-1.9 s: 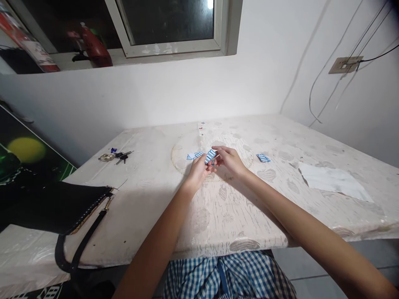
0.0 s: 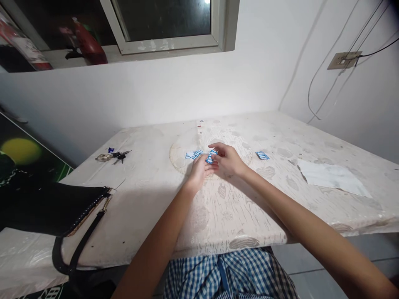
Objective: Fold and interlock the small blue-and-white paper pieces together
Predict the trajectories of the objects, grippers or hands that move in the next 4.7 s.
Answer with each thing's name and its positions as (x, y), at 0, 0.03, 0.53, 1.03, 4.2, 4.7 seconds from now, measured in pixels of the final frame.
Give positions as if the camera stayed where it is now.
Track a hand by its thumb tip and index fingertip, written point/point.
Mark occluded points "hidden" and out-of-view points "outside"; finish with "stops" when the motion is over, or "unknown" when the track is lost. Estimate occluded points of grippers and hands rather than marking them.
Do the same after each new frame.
blue-and-white interlocked paper pieces: (211, 157) (212, 156) (219, 162) (217, 162) (215, 148) (207, 157)
left hand: (209, 155)/(213, 157) (209, 155)/(212, 157) (216, 163)/(216, 160) (215, 160)/(217, 161) (210, 139)/(205, 143) (205, 156)/(204, 161)
right hand: (215, 155)/(208, 148) (215, 155)/(209, 149) (220, 166)/(210, 158) (222, 166)/(210, 159) (213, 150)/(209, 144) (208, 156)/(203, 153)

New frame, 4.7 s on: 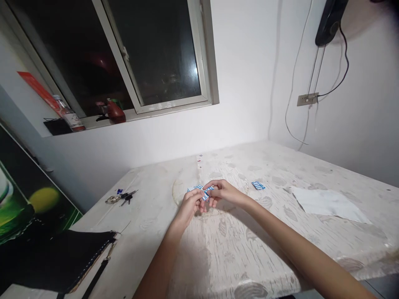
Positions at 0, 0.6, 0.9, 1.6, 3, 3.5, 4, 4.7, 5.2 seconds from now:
blue-and-white interlocked paper pieces: (206, 194) (206, 193) (206, 195) (187, 187) (200, 196) (196, 191) (193, 189) (197, 190) (204, 195)
blue-and-white folded paper piece: hidden hidden hidden (204, 199) (210, 200) (210, 200) (213, 198) (211, 191) (205, 189)
left hand: (205, 193)/(205, 197) (204, 192)/(202, 195) (205, 192)/(204, 196) (185, 187)/(185, 187) (199, 192)/(199, 191) (195, 189)/(195, 188) (190, 188)/(191, 187) (194, 190)/(195, 189) (201, 193)/(202, 191)
right hand: (207, 193)/(203, 190) (205, 198)/(202, 191) (209, 192)/(204, 191) (207, 204)/(206, 196) (208, 193)/(198, 192) (212, 189)/(205, 179) (212, 199)/(210, 183) (211, 196)/(212, 176) (207, 191)/(203, 183)

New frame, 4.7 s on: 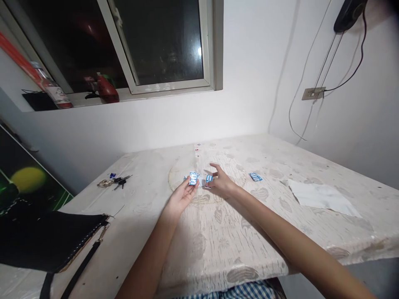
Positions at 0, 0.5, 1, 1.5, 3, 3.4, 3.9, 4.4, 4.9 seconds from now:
blue-and-white interlocked paper pieces: (193, 179) (200, 183) (203, 185) (206, 178) (183, 173) (196, 179) (205, 180) (192, 175) (174, 170)
blue-and-white folded paper piece: hidden hidden hidden hidden (200, 182) (207, 175) (205, 178) hidden hidden
left hand: (191, 178)/(192, 177) (197, 181)/(199, 180) (201, 181)/(203, 179) (202, 180)/(205, 178) (185, 177)/(183, 177) (197, 182)/(196, 180) (205, 183)/(204, 179) (192, 178)/(192, 176) (176, 174)/(176, 173)
right hand: (207, 185)/(210, 165) (204, 179)/(201, 171) (204, 179)/(202, 175) (206, 176)/(208, 171) (203, 186)/(199, 184) (210, 178)/(206, 166) (206, 180)/(202, 173) (206, 172)/(204, 165) (198, 180)/(194, 177)

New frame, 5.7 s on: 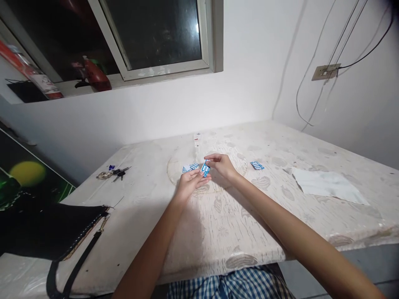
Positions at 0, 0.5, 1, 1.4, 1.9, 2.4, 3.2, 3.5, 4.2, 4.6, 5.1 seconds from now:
blue-and-white interlocked paper pieces: (206, 170) (202, 169) (174, 164) (171, 164) (192, 169) (194, 171) (167, 165) stops
blue-and-white folded paper piece: (185, 169) (185, 169) (185, 169) (185, 169) (185, 169) (185, 169) (185, 169) hidden hidden hidden (190, 178)
blue-and-white folded paper piece: (194, 166) (194, 166) (194, 166) hidden hidden hidden (191, 166) hidden hidden hidden (196, 184)
left hand: (204, 172)/(205, 170) (201, 168)/(203, 167) (178, 168)/(176, 166) (174, 168)/(172, 166) (193, 171)/(192, 169) (200, 173)/(200, 169) (171, 169)/(170, 166) stops
right hand: (206, 163)/(204, 159) (203, 165)/(201, 162) (200, 166)/(199, 163) (192, 170)/(193, 172) (207, 160)/(200, 153) (198, 171)/(191, 157) (192, 168)/(191, 164) (185, 170)/(187, 166) (183, 172)/(182, 170) (181, 171)/(182, 168) (199, 172)/(194, 176)

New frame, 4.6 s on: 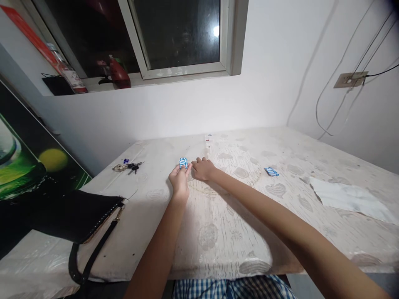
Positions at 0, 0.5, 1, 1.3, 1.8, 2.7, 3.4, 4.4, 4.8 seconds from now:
blue-and-white interlocked paper pieces: (183, 163) (184, 162) (185, 162) (185, 163) (185, 164) (186, 163) (189, 163) (214, 177) (216, 176)
blue-and-white folded paper piece: hidden (203, 176) (205, 177) (206, 178) hidden hidden (206, 171) (216, 173) (216, 173)
blue-and-white folded paper piece: hidden (210, 183) (215, 187) (219, 189) stops
left hand: (186, 166)/(185, 163) (186, 166)/(186, 163) (187, 166)/(187, 163) (187, 166)/(186, 163) (187, 167)/(187, 163) (189, 167)/(188, 163) (191, 167)/(191, 164) (216, 183)/(221, 174) (216, 183)/(221, 172)
right hand: (194, 170)/(194, 166) (213, 171)/(207, 175) (205, 182)/(203, 185) (220, 179)/(213, 184) (205, 183)/(196, 171) (207, 181)/(199, 173) (205, 176)/(201, 173) (218, 166)/(217, 167) (220, 169)/(218, 170)

